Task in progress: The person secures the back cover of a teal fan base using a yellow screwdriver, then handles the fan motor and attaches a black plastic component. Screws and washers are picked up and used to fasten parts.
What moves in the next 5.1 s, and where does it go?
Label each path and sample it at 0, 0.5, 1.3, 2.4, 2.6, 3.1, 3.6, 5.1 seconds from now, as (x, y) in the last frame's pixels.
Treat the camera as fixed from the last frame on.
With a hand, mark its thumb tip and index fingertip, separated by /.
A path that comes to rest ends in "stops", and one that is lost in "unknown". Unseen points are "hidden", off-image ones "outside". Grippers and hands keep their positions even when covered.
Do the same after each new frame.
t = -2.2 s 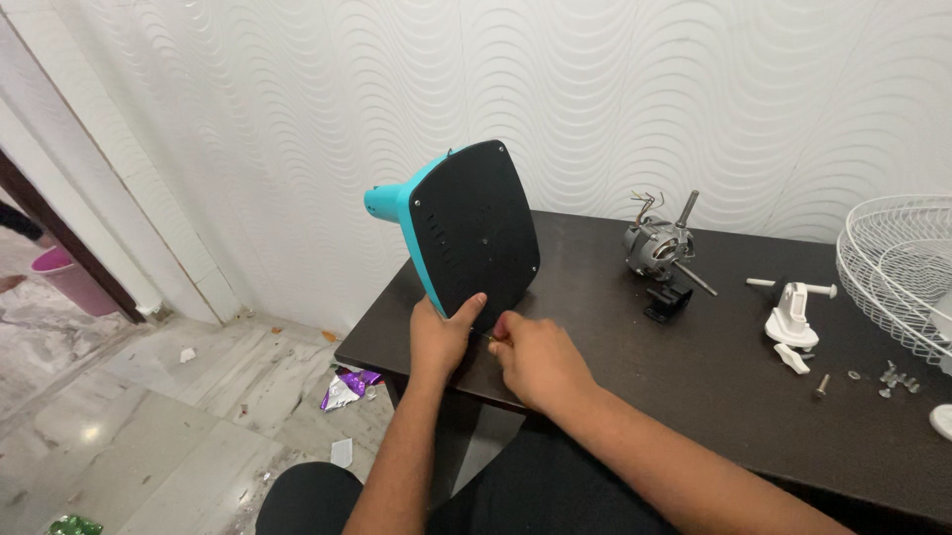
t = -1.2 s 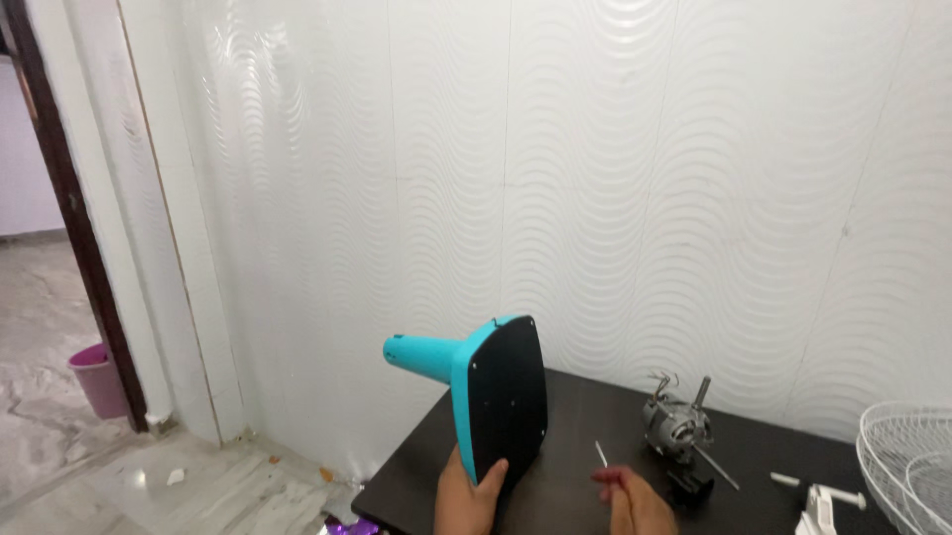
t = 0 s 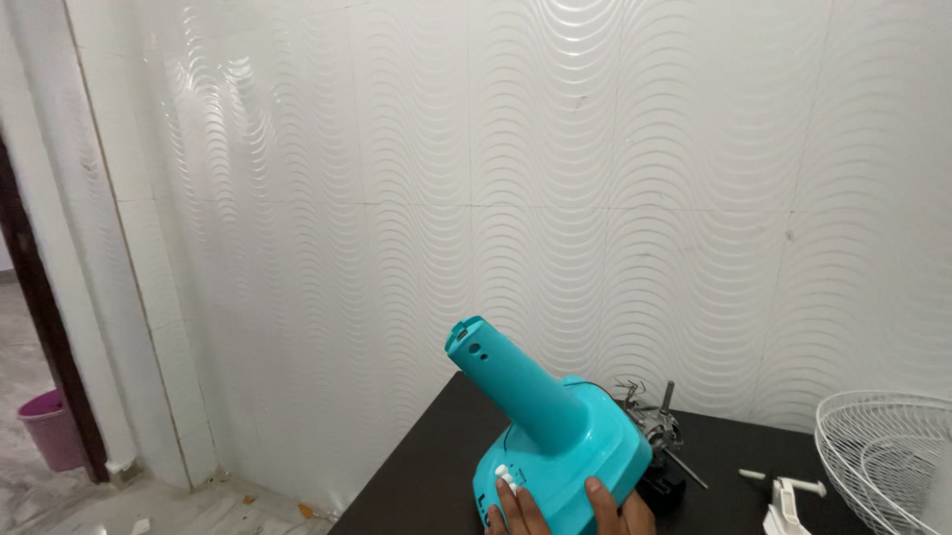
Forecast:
teal fan base: (556, 438) (551, 471) (541, 519) (554, 512) (555, 512) (548, 500) (513, 427) (504, 419)
yellow screwdriver: (598, 491) (637, 494) (694, 528) (691, 509) (690, 507) (688, 509) outside hidden
metal fan motor: (654, 428) (654, 428) (654, 428) (654, 428) (654, 428) (654, 428) (654, 428) (638, 399)
left hand: (529, 491)/(514, 486) outside (511, 532)/(493, 519) outside outside outside (524, 523)/(520, 459) outside/(487, 458)
right hand: (594, 477)/(600, 450) (589, 478)/(611, 476) (588, 528)/(619, 514) (592, 503)/(620, 489) (590, 504)/(616, 491) (603, 513)/(616, 503) outside (625, 418)/(662, 388)

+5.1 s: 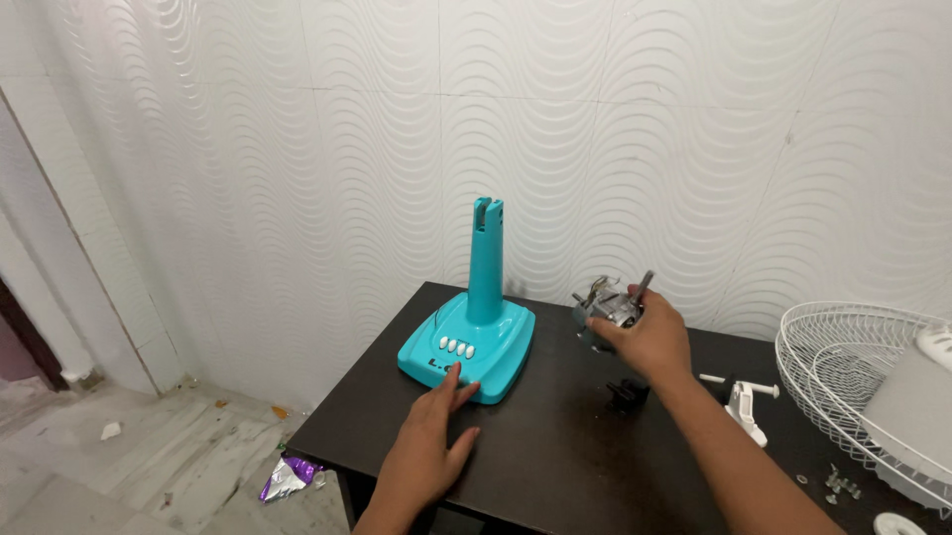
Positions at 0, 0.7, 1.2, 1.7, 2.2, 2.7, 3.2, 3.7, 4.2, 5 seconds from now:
metal fan motor: (611, 309) (513, 389) (528, 383) (481, 409) (456, 413) (434, 413) (493, 447) (507, 461) (518, 463) (523, 467)
black plastic gearbox housing: (626, 394) (626, 394) (626, 394) (626, 394) (626, 394) (615, 386) (602, 376) (577, 420) (587, 483) (583, 476)
left hand: (476, 437)/(454, 366) (533, 437)/(498, 360) (532, 439)/(478, 373) (560, 445)/(456, 376) (510, 432)/(443, 371) (474, 433)/(413, 367) (501, 476)/(485, 386) (511, 496)/(507, 409) (515, 489)/(515, 408) (520, 497)/(521, 415)
right hand: (597, 328)/(637, 299) (557, 360)/(528, 361) (588, 368)/(560, 358) (552, 392)/(521, 368) (506, 423)/(491, 371) (616, 379)/(619, 355) (594, 384)/(614, 338) (573, 452)/(581, 394) (582, 514)/(592, 447) (576, 513)/(594, 444)

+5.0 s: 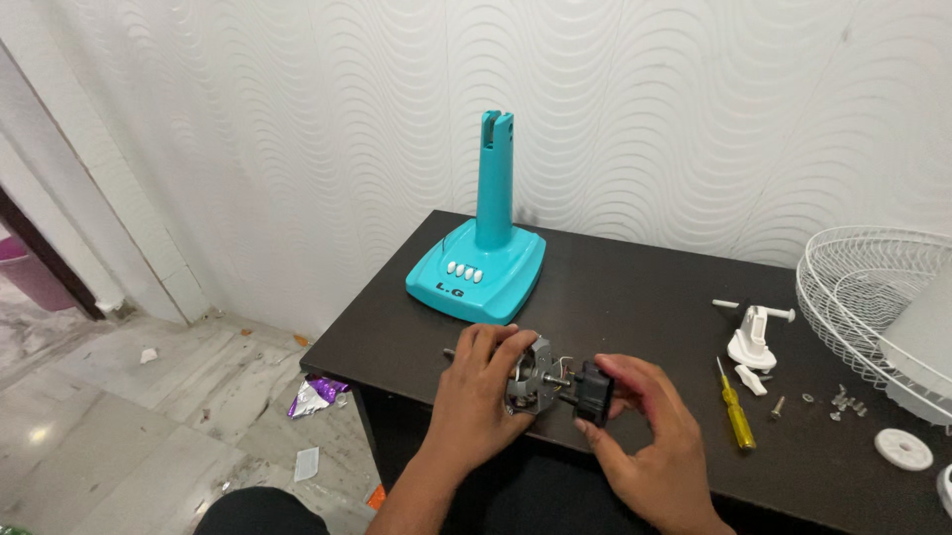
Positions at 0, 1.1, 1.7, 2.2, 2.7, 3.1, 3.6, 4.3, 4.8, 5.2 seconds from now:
metal fan motor: (531, 376) (530, 374) (532, 403) outside outside outside outside outside outside outside
black plastic gearbox housing: (591, 392) (576, 389) (575, 399) outside outside outside outside outside outside outside
left hand: (527, 413)/(530, 335) (527, 405)/(530, 333) (558, 442)/(552, 348) outside/(657, 504) outside outside outside outside/(620, 518) outside/(628, 520) outside/(630, 521)
right hand: (582, 426)/(603, 362) (571, 420)/(585, 354) (565, 438)/(570, 349) outside/(677, 500) outside outside outside outside outside outside

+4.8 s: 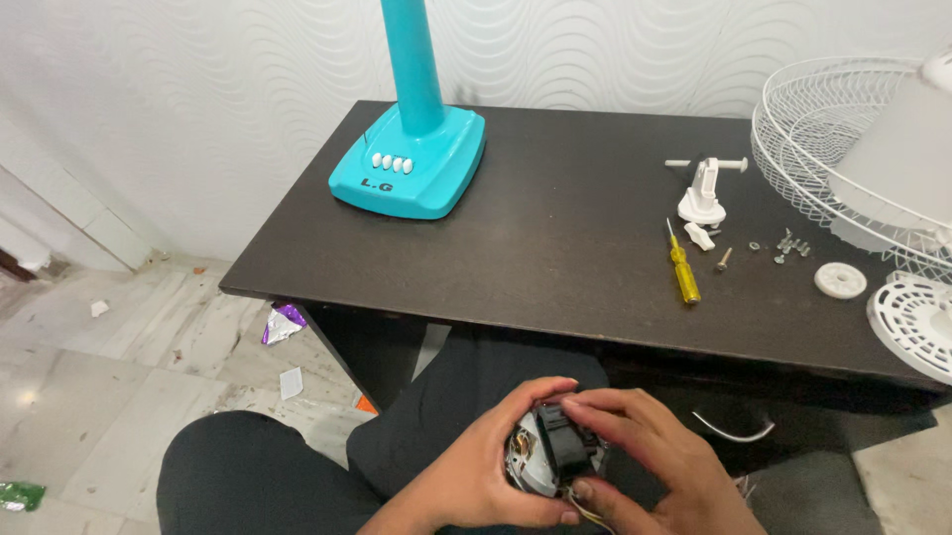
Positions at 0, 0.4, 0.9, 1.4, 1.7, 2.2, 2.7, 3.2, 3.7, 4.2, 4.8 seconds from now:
metal fan motor: (541, 453) (542, 457) (541, 456) (535, 456) (533, 465) (545, 469) (545, 468) (558, 480) (559, 480) (562, 483) (568, 479)
black plastic gearbox housing: (565, 437) (567, 443) (566, 444) (557, 437) (555, 449) (573, 458) (566, 460) (582, 484) (582, 492) (584, 490) (591, 473)
left hand: (566, 516)/(574, 385) (568, 527)/(575, 385) (568, 525)/(578, 387) (563, 527)/(579, 403) outside/(582, 417) outside/(587, 418) outside/(577, 426) outside/(598, 446) outside/(595, 445) outside/(606, 448) (559, 498)/(596, 436)
right hand: (580, 492)/(574, 412) (584, 500)/(567, 412) (558, 498)/(587, 418) (569, 490)/(580, 419) (569, 497)/(581, 427) (582, 507)/(596, 445) (577, 513)/(599, 442) (601, 521)/(614, 453) outside/(612, 457) outside/(618, 457) (694, 440)/(711, 418)

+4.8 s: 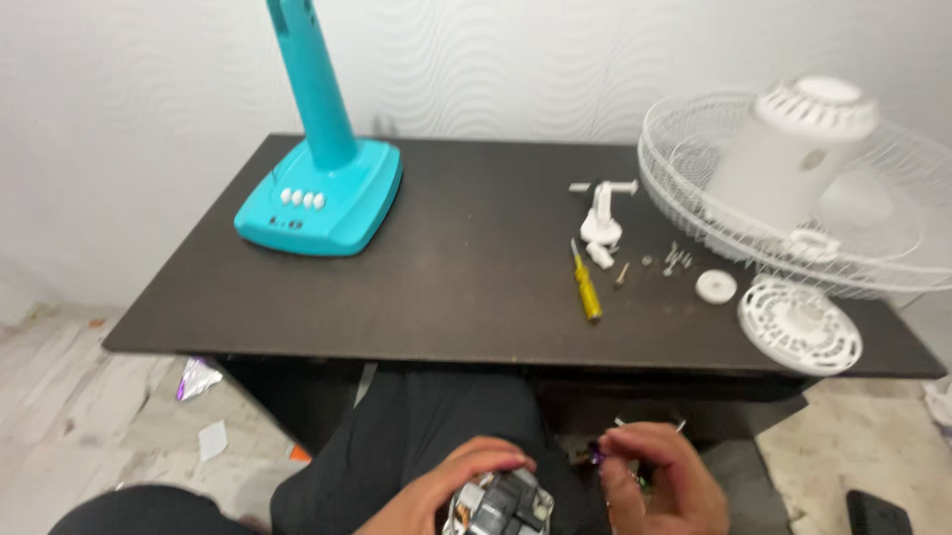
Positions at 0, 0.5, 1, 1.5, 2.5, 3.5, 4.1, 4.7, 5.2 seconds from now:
metal fan motor: (488, 513) (492, 501) (496, 491) (499, 482) (478, 534) (479, 532) (483, 520) (479, 532) (486, 531)
black plastic gearbox housing: (510, 504) (509, 493) (509, 483) (508, 475) (507, 532) (508, 533) (517, 525) outside outside
left hand: (479, 534)/(515, 464) (493, 459)/(506, 426) (495, 459)/(509, 423) (487, 486)/(509, 437) outside/(530, 464) outside/(528, 471) outside/(522, 467) outside/(524, 482) outside/(523, 483)
right hand: (604, 455)/(617, 432) (672, 306)/(694, 287) (695, 277)/(703, 271) (683, 265)/(700, 267) (558, 522)/(549, 499) (565, 530)/(558, 507) stops

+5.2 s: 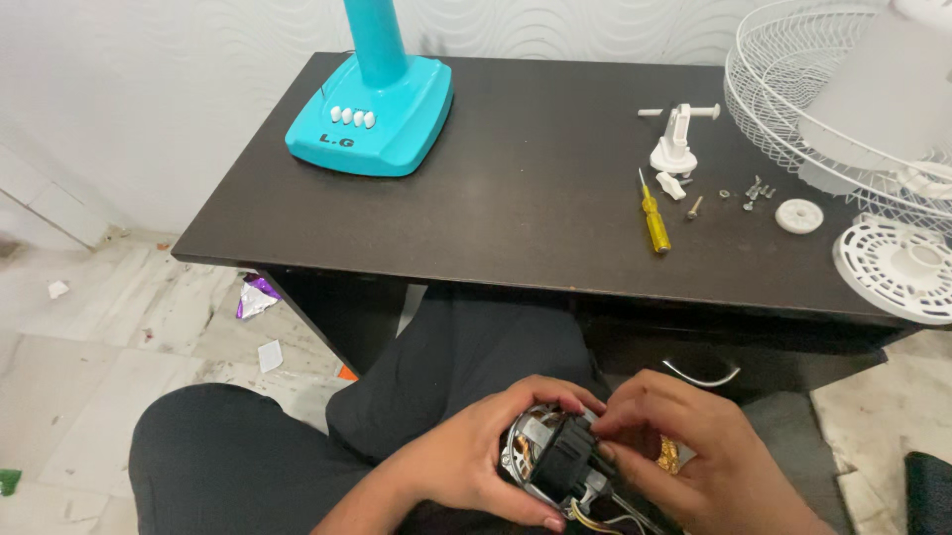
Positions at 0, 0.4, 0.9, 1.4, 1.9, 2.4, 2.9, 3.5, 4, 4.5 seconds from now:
black plastic gearbox housing: (567, 455) (563, 451) (563, 451) (564, 453) (561, 453) (559, 459) (558, 457) (550, 455) stops
small metal screw: (592, 432) (585, 416) (587, 426) (590, 431) (590, 434) (582, 428) (582, 418) (571, 428) (574, 433) hidden
left hand: (549, 530)/(577, 407) (546, 526)/(575, 407) (546, 524)/(577, 407) (545, 526)/(578, 409) (541, 526)/(576, 408) (538, 527)/(573, 406) (537, 525)/(569, 408) (544, 527)/(562, 414) (541, 529)/(561, 412) (519, 523)/(563, 409)
right hand: (611, 457)/(608, 434) (615, 453)/(595, 426) (609, 448)/(600, 430) (604, 452)/(600, 430) (597, 449)/(601, 427) (600, 450)/(594, 431) (599, 450)/(594, 432) (584, 450)/(589, 441) (579, 454)/(579, 429) (584, 453)/(585, 432)

